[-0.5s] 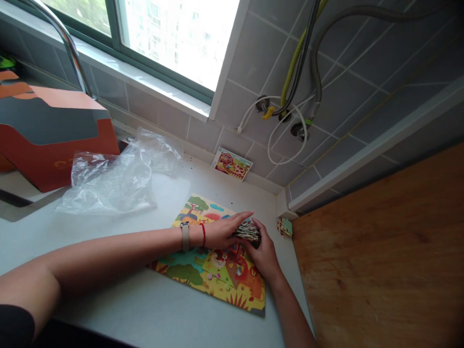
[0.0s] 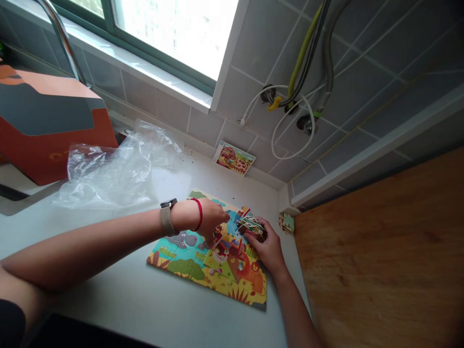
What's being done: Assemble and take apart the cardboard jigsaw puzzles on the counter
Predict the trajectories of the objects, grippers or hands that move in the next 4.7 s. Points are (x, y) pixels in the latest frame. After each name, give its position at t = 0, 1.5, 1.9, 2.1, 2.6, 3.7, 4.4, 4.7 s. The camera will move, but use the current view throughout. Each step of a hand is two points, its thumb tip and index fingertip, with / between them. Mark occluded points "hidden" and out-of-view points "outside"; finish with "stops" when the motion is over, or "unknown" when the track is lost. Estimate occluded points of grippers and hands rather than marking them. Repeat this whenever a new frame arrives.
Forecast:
left hand: (209, 248)/(225, 225) (213, 269)/(225, 250) (206, 277)/(224, 250) (205, 277)/(225, 251) (211, 271)/(220, 254) (226, 219)/(229, 218) (229, 218)/(234, 214) (235, 216)/(233, 210)
right hand: (247, 233)/(253, 217) (247, 233)/(253, 216) (246, 233)/(253, 215) (247, 233)/(253, 216) (247, 233)/(253, 216) (247, 247)/(246, 227) stops

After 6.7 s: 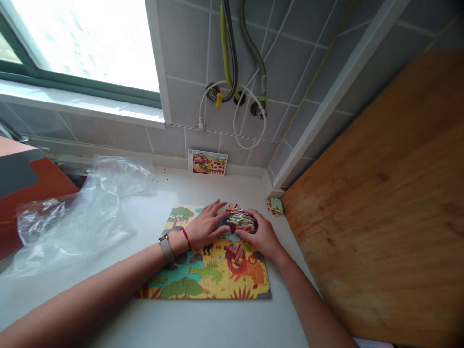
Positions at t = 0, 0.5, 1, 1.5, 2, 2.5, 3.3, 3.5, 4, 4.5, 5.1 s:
stack of red and brown farm puzzle pieces: (243, 222) (250, 213) (244, 219) (245, 219) (249, 216) (240, 219) (239, 228) (240, 228) (249, 217) (285, 227) (283, 231)
left hand: (229, 228)/(232, 214) (228, 228)/(232, 218) (224, 226)/(231, 231) (222, 221)/(226, 224) (232, 263)/(230, 246) (222, 220)/(232, 217) (237, 246)/(233, 209) (237, 246)/(232, 206) (233, 238)/(231, 207) (231, 237)/(232, 222) (231, 236)/(231, 223)
right hand: (236, 230)/(243, 210) (241, 222)/(247, 209) (238, 227)/(240, 214) (238, 228)/(242, 212) (251, 215)/(250, 212) (238, 227)/(238, 212) (230, 242)/(232, 217) (232, 240)/(235, 218) (240, 226)/(248, 204) (277, 219)/(282, 224) (280, 234)/(296, 221)

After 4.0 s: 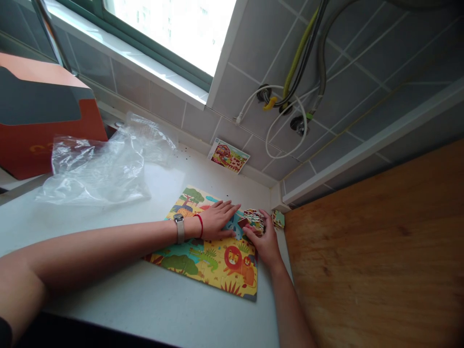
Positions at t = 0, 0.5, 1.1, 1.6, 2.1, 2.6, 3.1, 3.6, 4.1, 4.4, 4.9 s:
stack of red and brown farm puzzle pieces: (253, 221) (282, 242) (281, 245) stops
yellow safari animal jigsaw puzzle: (207, 245) (207, 245) (207, 245) (207, 245) (207, 245) (207, 252) (197, 255) (192, 260) stops
left hand: (235, 235)/(241, 206) (233, 233)/(237, 220) (233, 233)/(236, 220) (234, 229)/(238, 227) (236, 230)/(239, 219) (230, 237)/(231, 212) (190, 212)/(191, 190) (171, 207)/(184, 191) (181, 198)/(186, 189) (186, 214)/(190, 193) (185, 217)/(195, 201)
right hand: (245, 227)/(258, 209) (280, 232)/(280, 238) (282, 248)/(298, 240) (270, 270)/(270, 262) (269, 272)/(264, 265) (257, 282)/(253, 280) (262, 277)/(254, 273) (211, 218)/(212, 207) (197, 211)/(196, 201) (194, 212)/(192, 202) (207, 212)/(200, 198)

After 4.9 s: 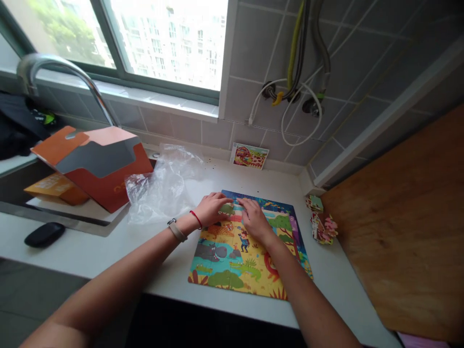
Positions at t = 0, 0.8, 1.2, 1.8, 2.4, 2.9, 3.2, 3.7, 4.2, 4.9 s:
stack of green and yellow safari puzzle pieces: (228, 209) (231, 205) (236, 209) (247, 200) (246, 202) (247, 201) (254, 201) (258, 208) (269, 213) (263, 207)
left hand: (229, 218)/(233, 203) (230, 215)/(226, 209) (226, 220)/(226, 211) (247, 207)/(243, 204) (241, 210)/(243, 204) (240, 209)/(241, 203) (247, 207)/(247, 200) (260, 215)/(256, 210) (269, 222)/(264, 218) (267, 217)/(263, 208)
right hand: (246, 211)/(236, 200) (247, 208)/(245, 209) (249, 208)/(246, 208) (249, 202)/(247, 201) (257, 211)/(250, 197) (256, 215)/(257, 209) (257, 199)/(254, 198) (271, 226)/(269, 211) (272, 210)/(271, 210) (283, 209)/(281, 204)

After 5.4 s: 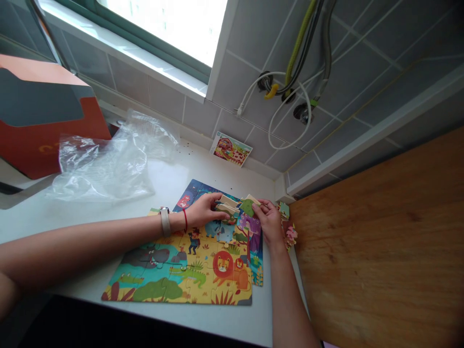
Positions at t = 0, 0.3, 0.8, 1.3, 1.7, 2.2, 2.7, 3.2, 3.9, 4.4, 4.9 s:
stack of green and yellow safari puzzle pieces: (228, 206) (230, 208) (227, 207) (224, 201) (225, 208) (227, 209) (237, 210) (216, 223) (223, 219) (241, 210) (233, 211)
left hand: (230, 218)/(230, 208) (229, 218)/(226, 206) (230, 219)/(229, 207) (228, 212)/(226, 197) (227, 221)/(227, 208) (228, 219)/(229, 200) (221, 222)/(235, 197) (183, 239)/(201, 215) (191, 230)/(205, 213) (193, 220)/(198, 210) (215, 204)/(214, 199)
right hand: (252, 205)/(256, 202) (239, 210)/(235, 209) (229, 239)/(237, 229) (228, 233)/(236, 231) (233, 221)/(236, 224) (238, 212)/(231, 217) (234, 213)/(235, 205) (213, 232)/(214, 217) (219, 227)/(221, 216) (244, 211)/(241, 202) (228, 214)/(229, 204)

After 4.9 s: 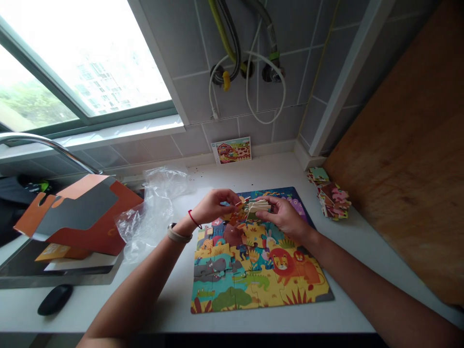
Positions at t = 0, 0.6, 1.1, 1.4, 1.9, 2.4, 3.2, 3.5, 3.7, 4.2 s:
stack of green and yellow safari puzzle pieces: (259, 207) (258, 210) (255, 210) (258, 201) (256, 211) (253, 214) (268, 198) (267, 200) (272, 193) (267, 198)
left hand: (239, 210)/(237, 205) (241, 211)/(243, 205) (242, 204)/(240, 200) (235, 194)/(237, 197) (249, 199)/(251, 194) (237, 190)/(249, 189) (253, 239)/(254, 215) (249, 250)/(257, 223) (243, 221)/(246, 215) (238, 201)/(243, 195)
right hand: (255, 213)/(253, 201) (255, 215)/(253, 204) (254, 214)/(251, 206) (259, 207)/(259, 194) (251, 216)/(250, 207) (250, 220)/(251, 211) (262, 201)/(266, 191) (261, 205)/(264, 194) (268, 194)/(269, 186) (265, 201)/(263, 193)

